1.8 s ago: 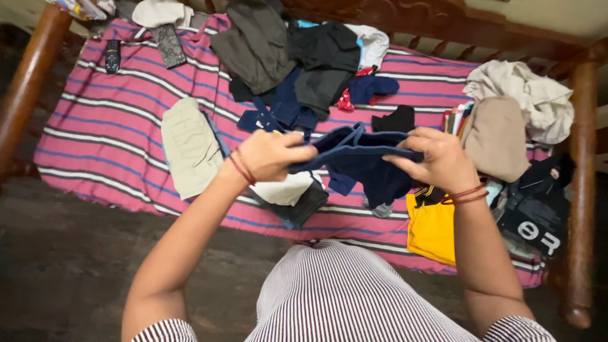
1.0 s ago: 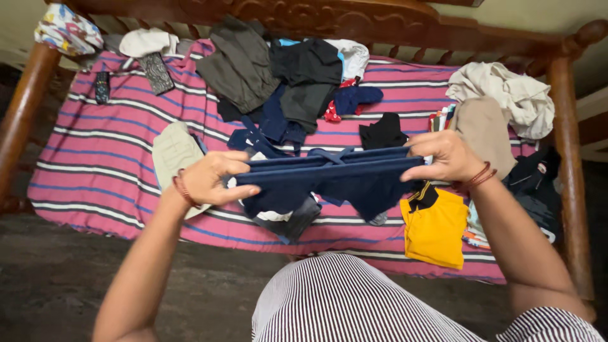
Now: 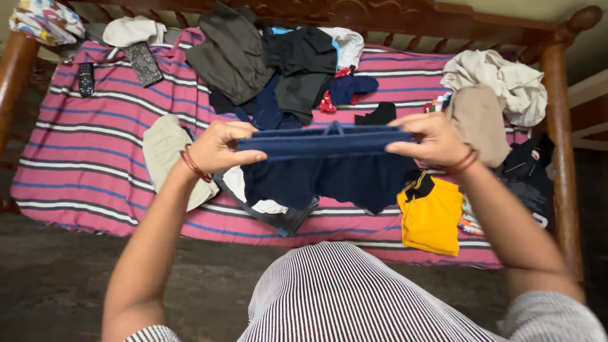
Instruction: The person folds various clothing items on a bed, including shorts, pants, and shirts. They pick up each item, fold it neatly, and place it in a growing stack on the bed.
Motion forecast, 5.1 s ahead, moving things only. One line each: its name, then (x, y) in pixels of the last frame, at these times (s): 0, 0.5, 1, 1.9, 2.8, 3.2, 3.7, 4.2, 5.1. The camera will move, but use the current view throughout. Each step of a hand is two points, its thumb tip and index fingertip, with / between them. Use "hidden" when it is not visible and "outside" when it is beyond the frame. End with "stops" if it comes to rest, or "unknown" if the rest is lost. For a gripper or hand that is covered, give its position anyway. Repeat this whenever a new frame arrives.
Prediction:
navy blue shorts: (325, 163) (346, 151) (328, 159) (279, 191) (267, 182) (270, 186) (270, 188) (271, 190) (281, 191)
left hand: (261, 160)/(245, 155) (298, 205)/(340, 175) (321, 166)/(318, 135) (268, 192)/(252, 156) (244, 196)/(236, 184) (245, 184)/(231, 186) (240, 181)/(236, 177) (239, 181)/(240, 181) (265, 187)/(247, 166)
right hand: (391, 151)/(401, 145) (364, 130)/(378, 108) (337, 175)/(340, 162) (289, 178)/(280, 158) (305, 211)/(291, 200) (304, 211)/(288, 199) (311, 217)/(295, 207) (312, 217)/(295, 208) (298, 168)/(295, 159)

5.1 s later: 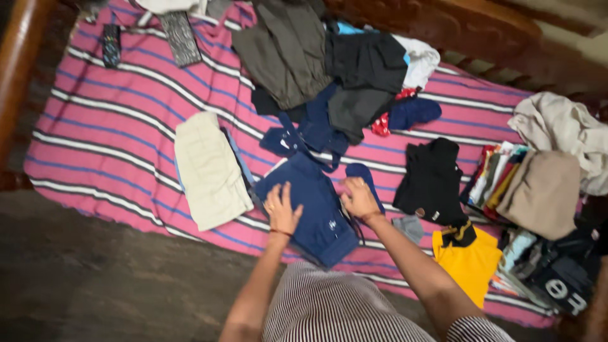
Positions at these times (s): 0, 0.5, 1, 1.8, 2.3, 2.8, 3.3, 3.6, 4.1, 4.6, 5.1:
black drawstring shorts: (366, 59) (358, 46) (302, 101) (467, 252) (516, 289) (504, 273) (493, 246) (512, 255) (542, 270) (474, 233) (435, 239)
left hand: (301, 206)/(285, 182) (287, 202)/(277, 181) (286, 169)/(265, 147) (361, 209)/(361, 187) (406, 223)/(425, 203) (404, 215)/(394, 203) (423, 202)/(410, 194) (449, 221)/(435, 199) (424, 254)/(493, 246) (438, 194)/(437, 169) (408, 257)/(432, 224)
right hand: (343, 195)/(341, 184) (325, 76)/(330, 55) (286, 127)/(292, 121) (468, 208)/(472, 193) (547, 248)/(567, 227) (551, 229)/(582, 230) (555, 195)/(576, 216) (569, 209)/(583, 225) (552, 238)/(591, 232) (469, 259)/(484, 257) (436, 258)/(443, 209)

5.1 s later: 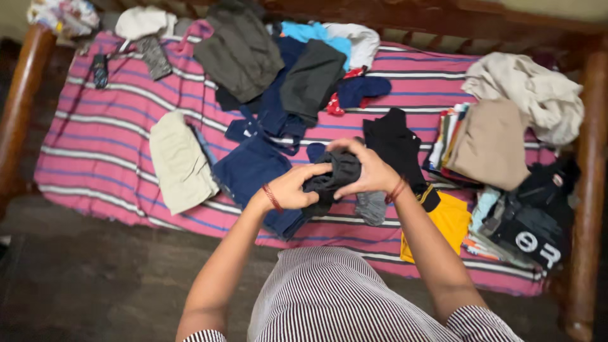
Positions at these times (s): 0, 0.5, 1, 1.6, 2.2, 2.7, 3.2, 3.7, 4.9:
black drawstring shorts: (333, 176) (255, 171) (260, 186) (267, 204) stops
dark grey shorts: (312, 78) (312, 78) (312, 78) (307, 79) (247, 118) (259, 126) (254, 169) (245, 180) (236, 197)
left hand: (313, 196)/(333, 166) (221, 167)/(211, 137) (256, 188)/(254, 158) (280, 215)/(278, 188) (237, 147)/(265, 145) (250, 152)/(253, 141) (239, 179)/(208, 154) (224, 180)/(215, 168) (224, 187)/(223, 184)
right hand: (337, 194)/(334, 148) (300, 183)/(297, 174) (286, 195)/(288, 172) (298, 134)/(309, 116) (285, 135)/(289, 130) (332, 158)/(335, 144) (322, 191)/(316, 163) (325, 184)/(314, 162) (282, 172)/(295, 156)

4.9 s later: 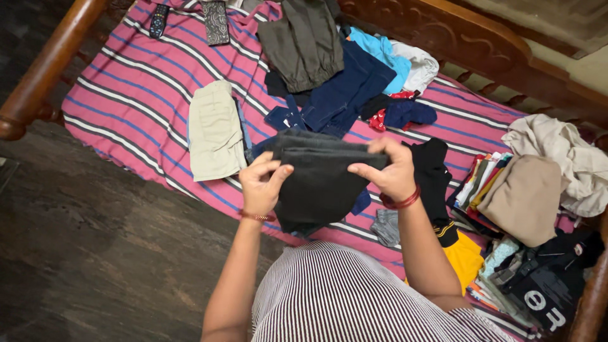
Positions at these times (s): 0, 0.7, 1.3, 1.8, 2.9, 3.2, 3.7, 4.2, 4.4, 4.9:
dark grey shorts: (318, 179) (349, 123) (338, 134) (337, 98) (329, 44) (329, 28) (341, 98) (353, 147) (360, 158) (361, 164)
left hand: (290, 169)/(288, 166) (325, 168)/(323, 152) (277, 142)/(306, 135) (318, 136)/(337, 107) (223, 28)/(195, 3) (216, 1)/outside (234, 93)/(248, 87) (277, 143)/(276, 140) (289, 164)/(290, 151) (296, 183)/(295, 154)
right hand: (351, 169)/(369, 155) (383, 93)/(372, 84) (380, 96)/(365, 85) (333, 138)/(355, 108) outside outside (452, 97)/(441, 81) (428, 146)/(436, 146) (428, 163)/(432, 154) (426, 188)/(428, 160)

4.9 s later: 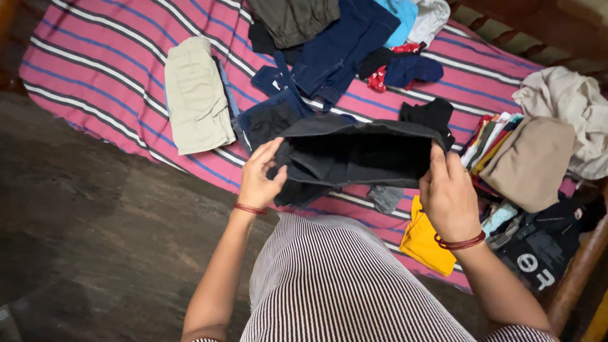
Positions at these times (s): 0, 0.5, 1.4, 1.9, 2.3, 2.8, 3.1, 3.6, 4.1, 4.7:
dark grey shorts: (356, 152) (348, 165) (374, 119) (359, 122) (365, 88) (303, 169) (297, 175) (296, 171) (297, 168) (339, 173)
left hand: (284, 168)/(281, 137) (274, 179)/(269, 152) (283, 116)/(265, 112) (261, 65)/(256, 56) (264, 72)/(254, 62) (238, 203)/(236, 211) (240, 221)/(241, 220) (243, 219)/(242, 220) (242, 209)/(238, 210) (274, 170)/(259, 157)
right hand: (429, 173)/(433, 142) (415, 202)/(422, 164) (470, 115)/(491, 115) (477, 97)/(497, 92) (459, 75)/(488, 71) (361, 217)/(360, 212) (357, 230)/(358, 222) (355, 230)/(359, 223) (365, 206)/(374, 208) (406, 155)/(411, 154)

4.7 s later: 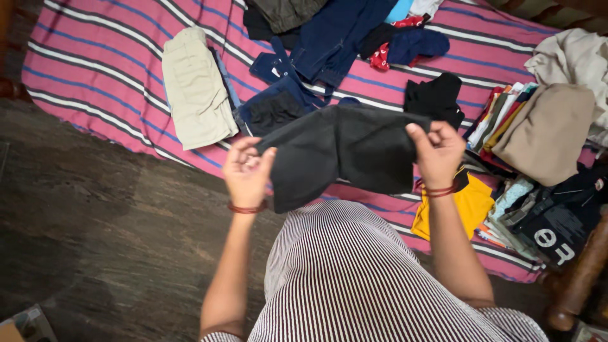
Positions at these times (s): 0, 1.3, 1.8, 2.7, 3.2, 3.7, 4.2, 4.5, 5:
dark grey shorts: (340, 152) (322, 142) (291, 83) (296, 130) (318, 173) (312, 165) stops
olive green shorts: (287, 11) (287, 11) (287, 11) (287, 11) (287, 11) (287, 11) outside outside outside
left hand: (272, 151)/(256, 138) (307, 154)/(294, 120) (250, 90)/(253, 74) (304, 178)/(292, 153) (304, 147)/(296, 132) (273, 83)/(270, 47) (276, 82)/(273, 46) (254, 33)/(234, 4) (240, 23)/outside
right hand: (412, 128)/(418, 127) (362, 147)/(375, 76) (326, 75)/(322, 52) (316, 177)/(312, 147) (301, 135)/(304, 126) (300, 12)/(332, 9) (294, 0)/(298, 4) outside outside

